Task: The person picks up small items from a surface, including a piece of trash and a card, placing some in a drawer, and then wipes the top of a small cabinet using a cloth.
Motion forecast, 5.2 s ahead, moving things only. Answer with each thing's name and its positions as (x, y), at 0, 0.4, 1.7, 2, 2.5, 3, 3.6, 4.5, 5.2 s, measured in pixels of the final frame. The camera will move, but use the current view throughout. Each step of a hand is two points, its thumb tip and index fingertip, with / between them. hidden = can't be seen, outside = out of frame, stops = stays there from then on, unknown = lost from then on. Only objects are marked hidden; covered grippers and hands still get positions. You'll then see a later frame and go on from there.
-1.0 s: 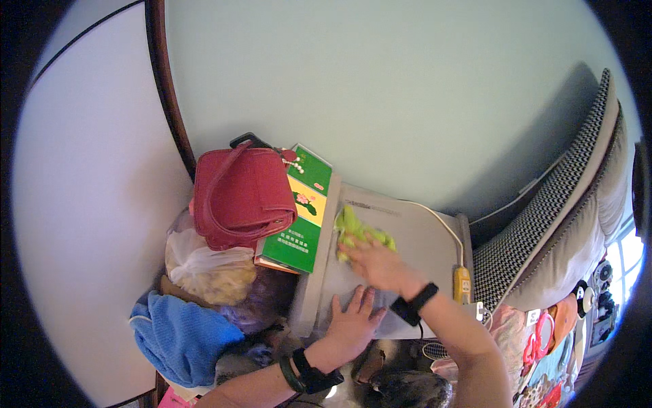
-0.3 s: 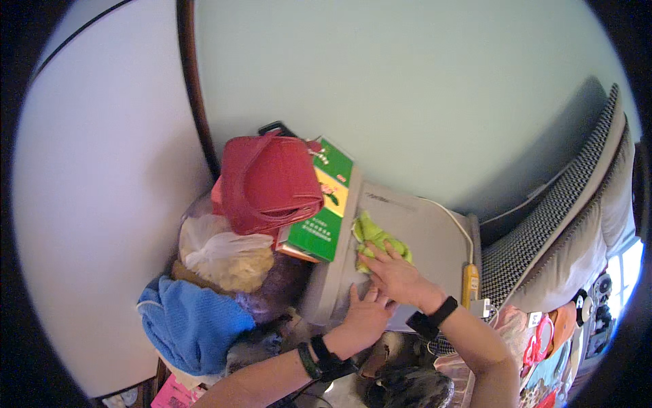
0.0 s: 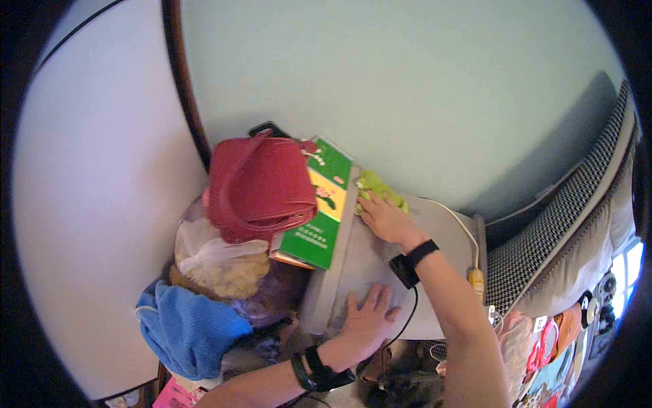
green cleaning cloth: (379, 192) (412, 270) (451, 207) (430, 269) (458, 214) (407, 308) (415, 299) (417, 254) (443, 297)
left hand: (388, 326)/(398, 307) (382, 328)/(392, 307) (388, 326)/(399, 304) (383, 322)/(394, 300) (388, 327)/(398, 304) (373, 303)/(381, 271) (356, 270)/(358, 248) (356, 262)/(355, 247) (368, 278)/(368, 250)
right hand: (366, 219)/(364, 200) (397, 301)/(396, 279) (430, 213)/(436, 206) (410, 295)/(417, 272) (439, 223)/(444, 216) (408, 338)/(399, 318) (408, 328)/(406, 309) (414, 279)/(411, 259) (419, 316)/(421, 297)

